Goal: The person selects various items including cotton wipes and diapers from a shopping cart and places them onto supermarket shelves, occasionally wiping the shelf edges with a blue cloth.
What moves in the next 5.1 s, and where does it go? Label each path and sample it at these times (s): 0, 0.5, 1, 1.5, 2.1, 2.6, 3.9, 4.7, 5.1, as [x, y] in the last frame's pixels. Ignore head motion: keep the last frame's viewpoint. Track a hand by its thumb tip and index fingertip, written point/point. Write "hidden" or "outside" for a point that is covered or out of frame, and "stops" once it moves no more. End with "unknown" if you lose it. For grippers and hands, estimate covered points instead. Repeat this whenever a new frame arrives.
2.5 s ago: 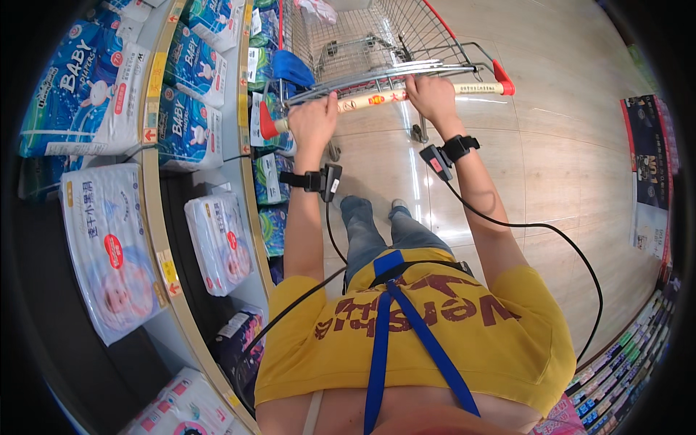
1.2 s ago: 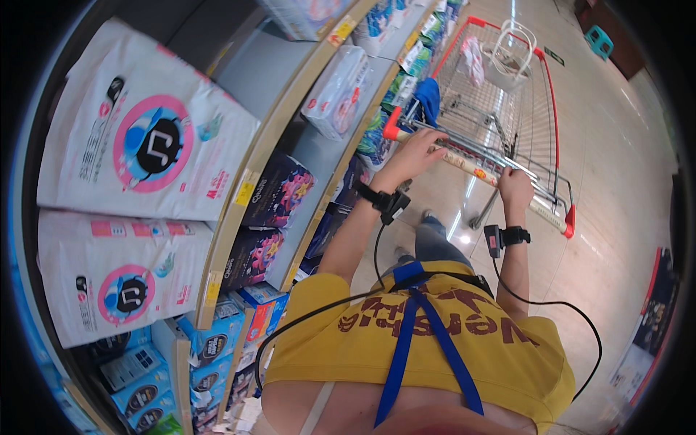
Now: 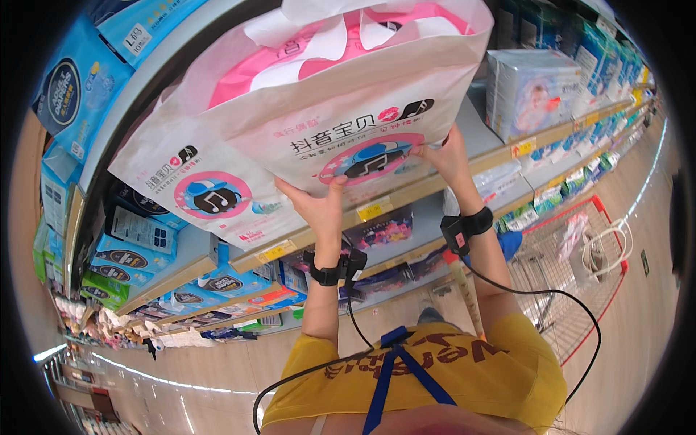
white and pink diaper bag: [348, 109] [524, 196] [599, 274] [561, 283] [548, 299] [561, 316] stops
white and pink diaper bag: [201, 190] [201, 190] [201, 190] [201, 190] [201, 190] [201, 190] [235, 148] [622, 246] [594, 282]
left hand: [345, 171]/[279, 165] [483, 231]/[430, 164] [573, 275]/[583, 240] [541, 268]/[547, 259] [540, 272]/[534, 267] [519, 227]/[526, 209] [250, 194]/[206, 180] [587, 248]/[593, 231] [571, 279]/[574, 269]
right hand: [408, 147]/[426, 111] [540, 246]/[569, 224] [582, 316]/[599, 312] [557, 309]/[571, 303] [552, 323]/[553, 327] [530, 244]/[528, 230] [316, 184]/[339, 126] [602, 298]/[625, 291] [585, 317]/[593, 314]

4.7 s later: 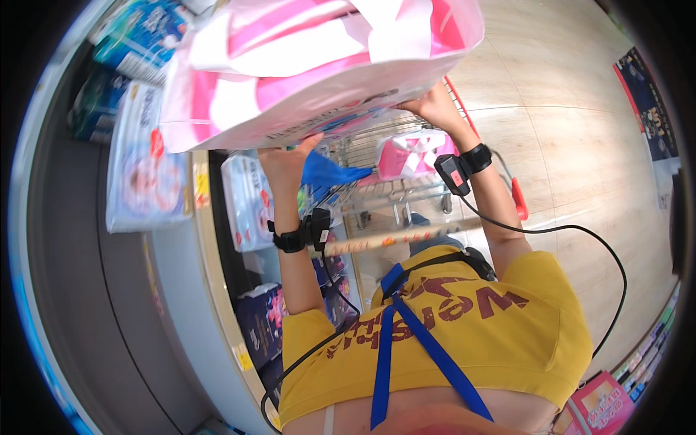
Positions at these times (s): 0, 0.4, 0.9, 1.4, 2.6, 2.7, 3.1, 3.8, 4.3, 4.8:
white and pink diaper bag: [326, 71] [378, 90] [396, 117] [391, 101] stops
blue cloth: [326, 172] [326, 172] [326, 172] [327, 158] [238, 172] [226, 202] [195, 259] [193, 239] [208, 289] [246, 403]
left hand: [316, 134]/[295, 120] [365, 124]/[355, 114] [374, 140]/[365, 128] [334, 132]/[323, 124] [228, 190]/[208, 184] [212, 220]/[188, 219] [199, 313]/[186, 314] [200, 273]/[192, 265] [207, 320]/[196, 321] [260, 427]/[253, 430]
right hand: [395, 108]/[398, 63] [418, 109]/[419, 92] [422, 117]/[427, 101] [398, 101]/[402, 82] [263, 180]/[227, 138] [250, 207]/[208, 172] [186, 276]/[161, 273] [193, 257]/[182, 257] [212, 311]/[202, 309] [261, 423]/[251, 425]

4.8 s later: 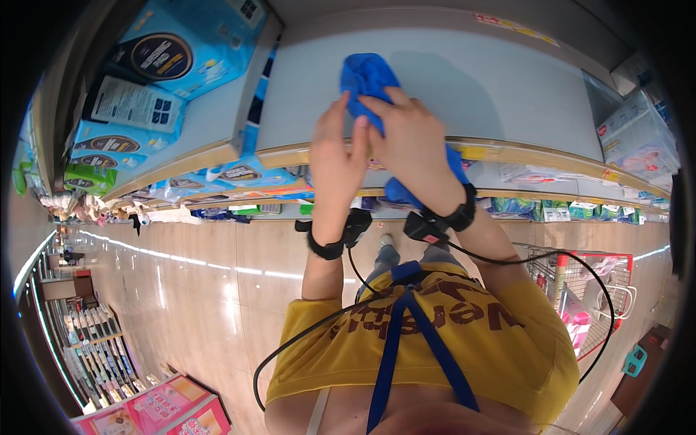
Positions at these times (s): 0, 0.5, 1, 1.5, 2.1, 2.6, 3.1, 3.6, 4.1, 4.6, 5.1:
white and pink diaper bag: [581, 326] [581, 326] [581, 326] [581, 326] [581, 326] [581, 326] [578, 334] [579, 341] [610, 369] [605, 381] [600, 392]
blue cloth: [375, 92] [294, 112] [471, 125] [585, 248] [594, 243] [587, 262] stops
left hand: [366, 122]/[351, 99] [273, 135]/[275, 126] [458, 156]/[471, 117] [588, 276]/[595, 258] [608, 226]/[616, 227] [577, 314]/[581, 314] [565, 333]/[567, 319] [575, 323]/[572, 321] [604, 331]/[613, 327] [582, 338]/[600, 327] [588, 348]/[604, 341]
right hand: [373, 126]/[369, 103] [287, 143]/[289, 135] [483, 147]/[489, 131] [609, 278]/[620, 271] [592, 297]/[599, 290] [559, 353]/[561, 350] [566, 352]/[575, 354] [570, 341]/[568, 340] [609, 361]/[608, 355] [617, 397]/[619, 391] [615, 391]/[615, 392]

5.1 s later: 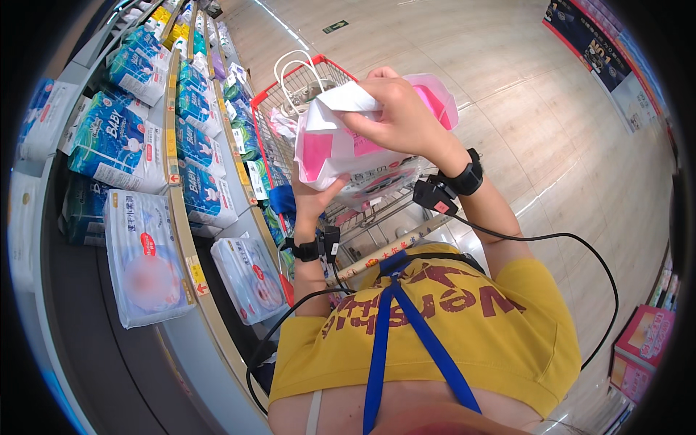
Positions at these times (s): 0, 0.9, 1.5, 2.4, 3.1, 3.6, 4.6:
white and pink diaper bag: [386, 191] [386, 191] [386, 191] [386, 191] [386, 191] [386, 191] [446, 123]
white and pink diaper bag: [372, 139] [346, 115] [284, 125] [146, 282] outside outside outside
left hand: [347, 179]/[324, 153] [350, 175]/[336, 155] [297, 184]/[264, 178] [405, 409]/outside outside [353, 258]/[322, 332] [439, 55]/[438, 53]
right hand: [345, 117]/[348, 103] [396, 156]/[394, 119] [347, 130]/[345, 107] [306, 186]/[271, 171] [304, 412]/[212, 365] [350, 144]/[330, 144] [468, 99]/[462, 98]

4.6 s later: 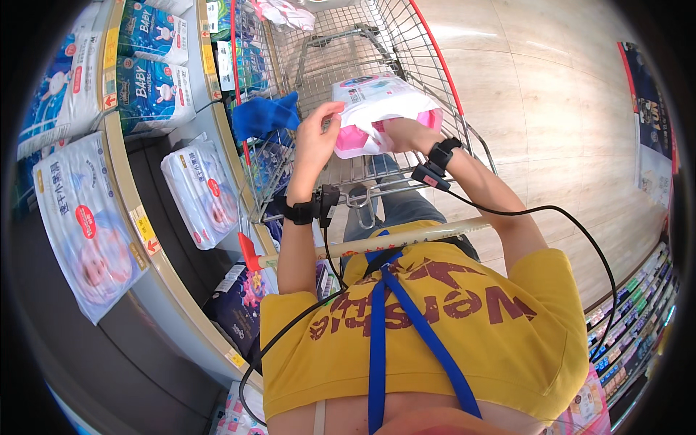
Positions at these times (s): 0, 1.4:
white and pink diaper bag: [383, 114] [347, 142]
left hand: [339, 116]/[342, 103] [311, 151]/[272, 129]
right hand: [392, 145]/[388, 136] [453, 72]/[445, 47]

